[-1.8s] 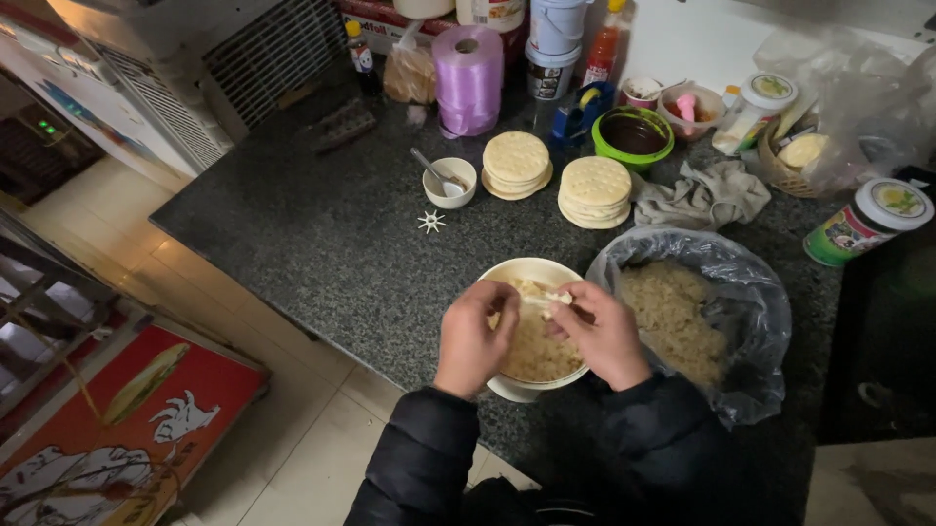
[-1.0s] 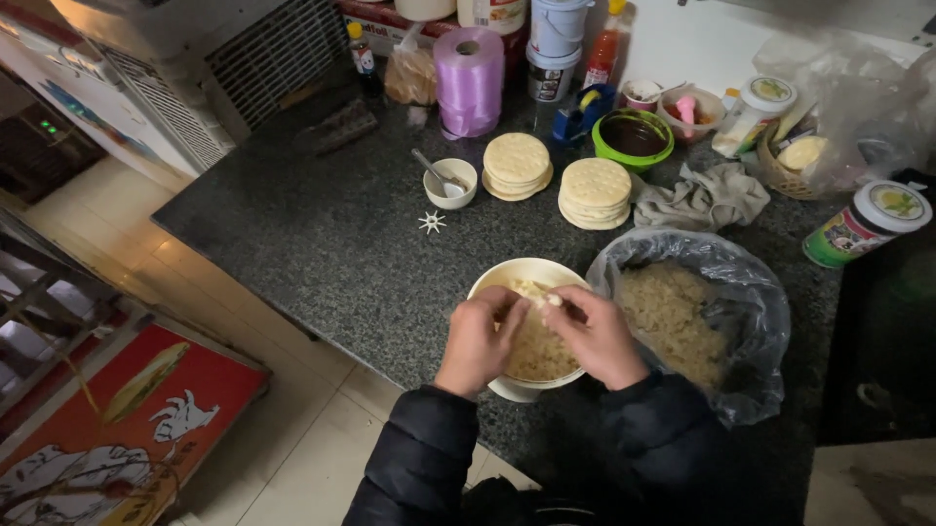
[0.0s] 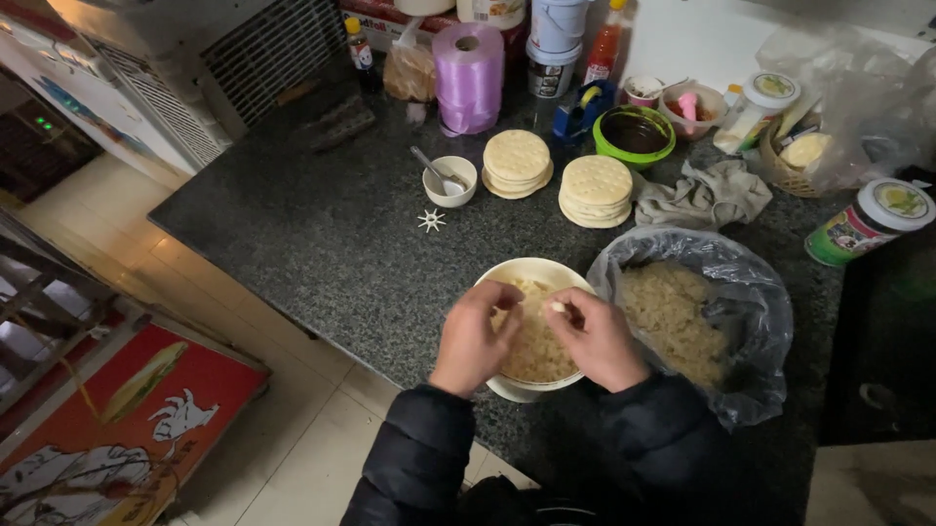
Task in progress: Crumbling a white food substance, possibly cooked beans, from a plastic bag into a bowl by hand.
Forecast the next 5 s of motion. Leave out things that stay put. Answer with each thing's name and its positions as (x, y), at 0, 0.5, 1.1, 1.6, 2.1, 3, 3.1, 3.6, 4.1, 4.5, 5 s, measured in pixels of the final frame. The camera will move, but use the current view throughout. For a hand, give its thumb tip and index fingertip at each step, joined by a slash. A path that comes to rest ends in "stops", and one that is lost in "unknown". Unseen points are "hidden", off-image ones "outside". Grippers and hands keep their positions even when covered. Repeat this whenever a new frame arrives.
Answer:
white food chunk: (557, 308) (538, 307) (558, 301) (564, 306) (538, 308) (701, 279) (701, 279) (701, 279) (687, 270) (679, 278) (692, 292)
left hand: (521, 311)/(520, 299) (529, 309)/(527, 306) (512, 304)/(513, 299) (506, 302)/(506, 296) (531, 310)/(531, 304) (509, 327)/(517, 313) (542, 347)/(548, 339) (521, 323)/(526, 311) (530, 325)/(536, 310) (534, 332)/(540, 316) (555, 329)/(560, 311)
right hand: (551, 310)/(546, 305) (543, 313)/(541, 309) (556, 304)/(554, 299) (557, 308)/(553, 301) (543, 314)/(536, 296) (587, 293)/(571, 282) (604, 288)/(589, 278) (719, 296)/(711, 287) (690, 301)/(691, 262) (671, 294)/(679, 284) (695, 292)/(699, 274)

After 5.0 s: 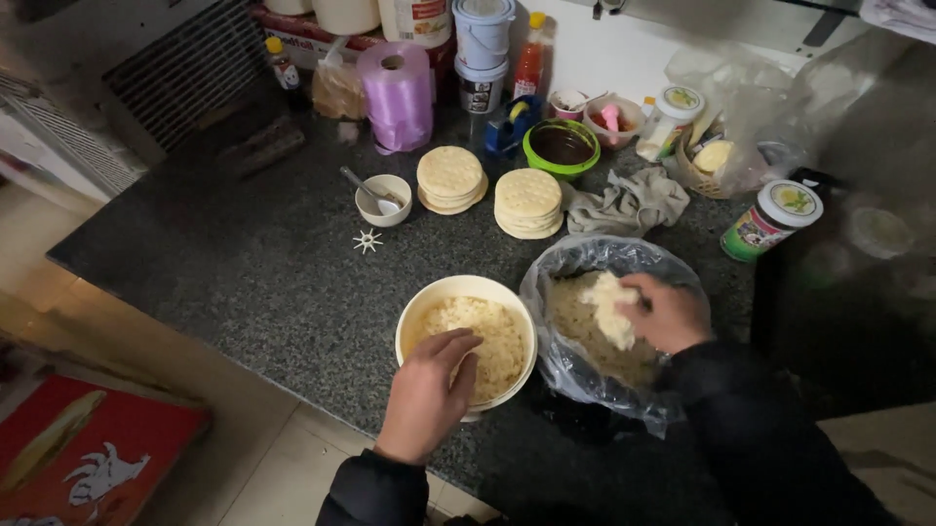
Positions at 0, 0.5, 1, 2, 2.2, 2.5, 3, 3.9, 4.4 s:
white food chunk: (611, 307) (629, 289) (489, 316) (474, 328) (500, 317) (484, 321) stops
left hand: (475, 359)/(481, 340) (462, 355)/(468, 334) (463, 318)/(466, 308) (464, 325)/(468, 315) (451, 321)/(457, 309) (461, 320)/(462, 318) (452, 322)/(455, 323) (458, 327)/(459, 328) (447, 320)/(451, 324)
right hand: (618, 304)/(621, 286) (628, 284)/(621, 281) (498, 307)/(492, 295) (478, 325)/(476, 316) (497, 312)/(499, 309) (491, 321)/(489, 318) (496, 323)/(494, 314) (489, 320)/(490, 309) (488, 318)/(489, 316)

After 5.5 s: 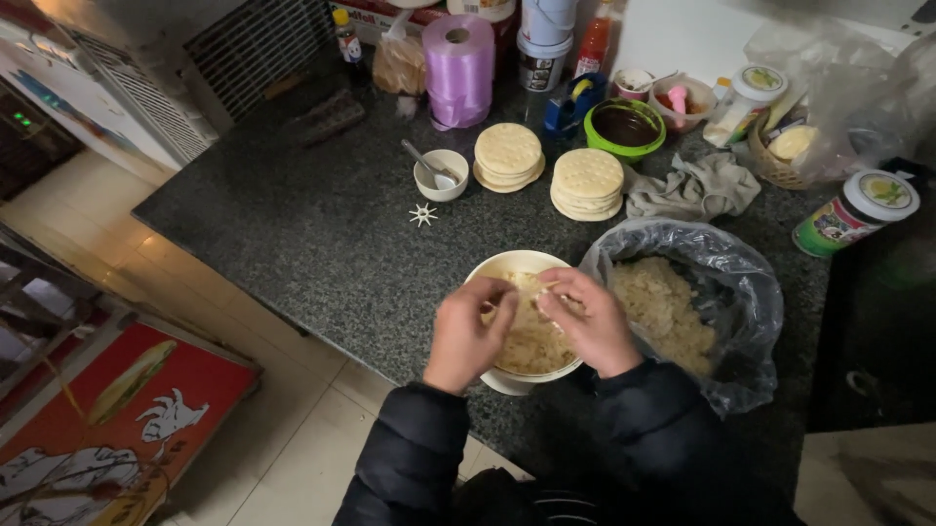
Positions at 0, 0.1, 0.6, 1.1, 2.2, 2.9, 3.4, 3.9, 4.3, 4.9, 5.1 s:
white food chunk: (544, 301) (535, 299) (534, 299) (536, 300) (528, 297) (552, 306) (554, 299) (543, 299) (569, 287) (541, 291) (562, 294)
left hand: (515, 295)/(514, 294) (530, 301)/(527, 297) (528, 302)/(528, 300) (526, 298)/(522, 295) (512, 299)/(515, 299) (516, 306)/(519, 294) (511, 290)/(513, 286) (502, 297)/(504, 293) (493, 286)/(496, 279) (519, 288)/(525, 285) (495, 282)/(501, 280)
right hand: (540, 297)/(540, 277) (535, 300)/(530, 278) (537, 295)/(524, 276) (541, 291)/(526, 276) (529, 299)/(523, 290) (552, 287)/(541, 276) (555, 280)/(542, 272) (540, 294)/(527, 282) (568, 272)/(555, 265) (535, 300)/(534, 292) (556, 295)/(555, 292)

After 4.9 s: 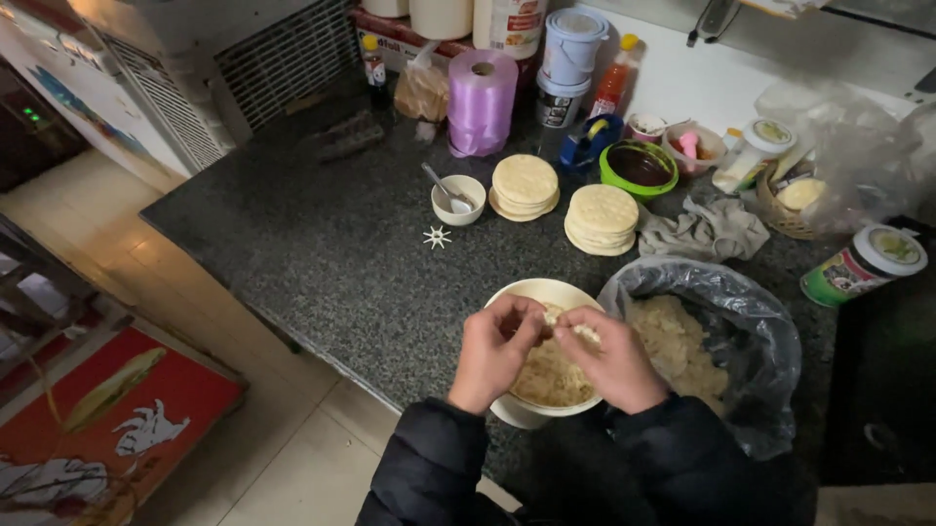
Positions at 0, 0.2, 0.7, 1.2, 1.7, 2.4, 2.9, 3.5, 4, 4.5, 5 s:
white food chunk: (562, 321) (580, 325) (581, 337) (565, 336) (587, 331) (583, 334) (562, 332) (572, 331) (567, 327) (556, 331) (577, 331)
left hand: (541, 316)/(547, 313) (517, 308)/(522, 307) (527, 313)/(529, 313) (551, 333)/(549, 334) (517, 314)/(520, 318) (521, 318)/(521, 316) (556, 344)/(555, 325) (526, 321)/(529, 316) (525, 320)/(528, 314) (551, 338)/(545, 328) (526, 328)/(530, 323)
right hand: (553, 330)/(552, 322) (574, 326)/(572, 324) (571, 334)/(569, 331) (562, 329)/(558, 325) (560, 331)/(567, 319) (567, 323)/(563, 322) (567, 343)/(546, 303) (566, 329)/(551, 310) (568, 326)/(563, 322) (559, 329)/(554, 327) (579, 317)/(567, 324)

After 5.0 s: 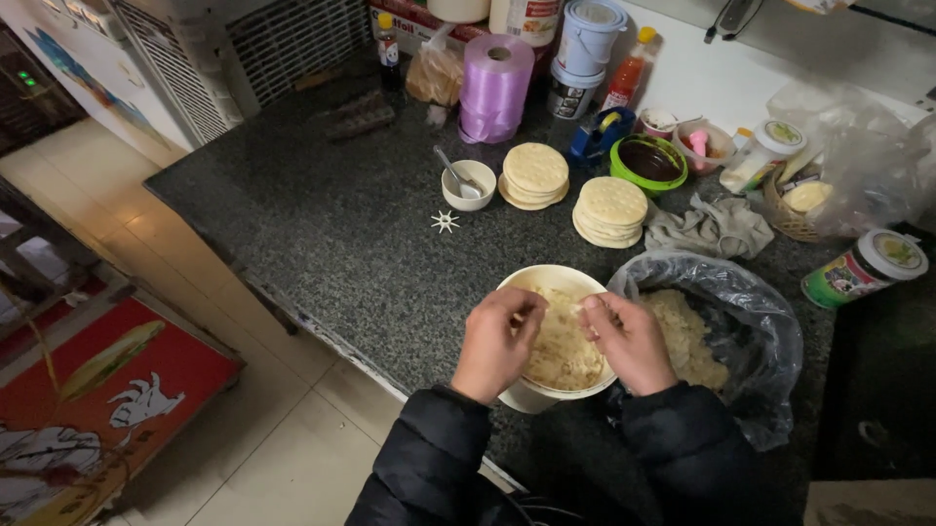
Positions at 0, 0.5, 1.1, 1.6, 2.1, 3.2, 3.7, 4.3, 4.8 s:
right hand: (591, 302)/(578, 308) (573, 317)/(560, 299) (581, 314)/(572, 302) (575, 316)/(571, 312) (575, 320)/(565, 295) (575, 314)/(573, 308) (575, 310)/(571, 309) (587, 303)/(562, 292) (582, 317)/(570, 300)

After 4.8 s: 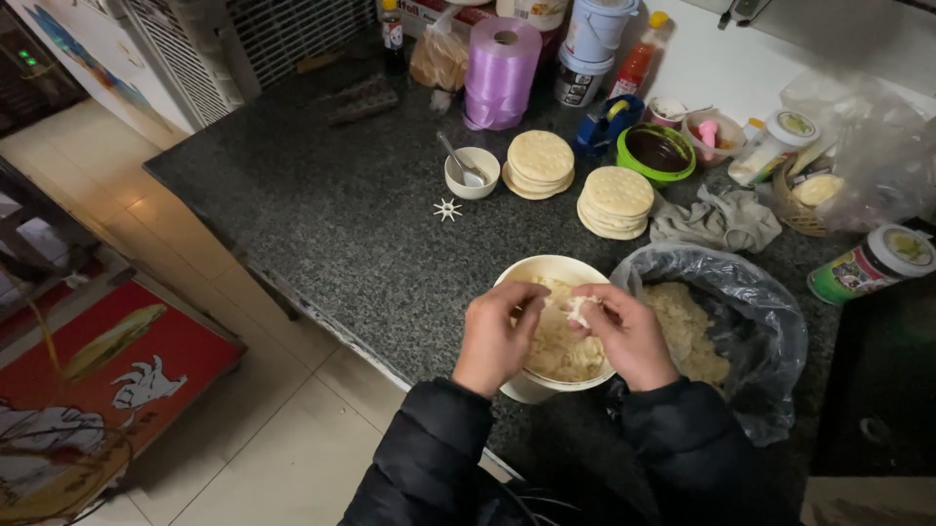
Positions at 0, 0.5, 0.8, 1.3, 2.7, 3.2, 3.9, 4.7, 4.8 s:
right hand: (584, 309)/(571, 292) (579, 311)/(575, 291) (555, 311)/(553, 299) (564, 306)/(561, 304) (573, 313)/(570, 294) (561, 313)/(556, 298) (569, 310)/(566, 303) (576, 304)/(571, 301) (578, 302)/(574, 301)

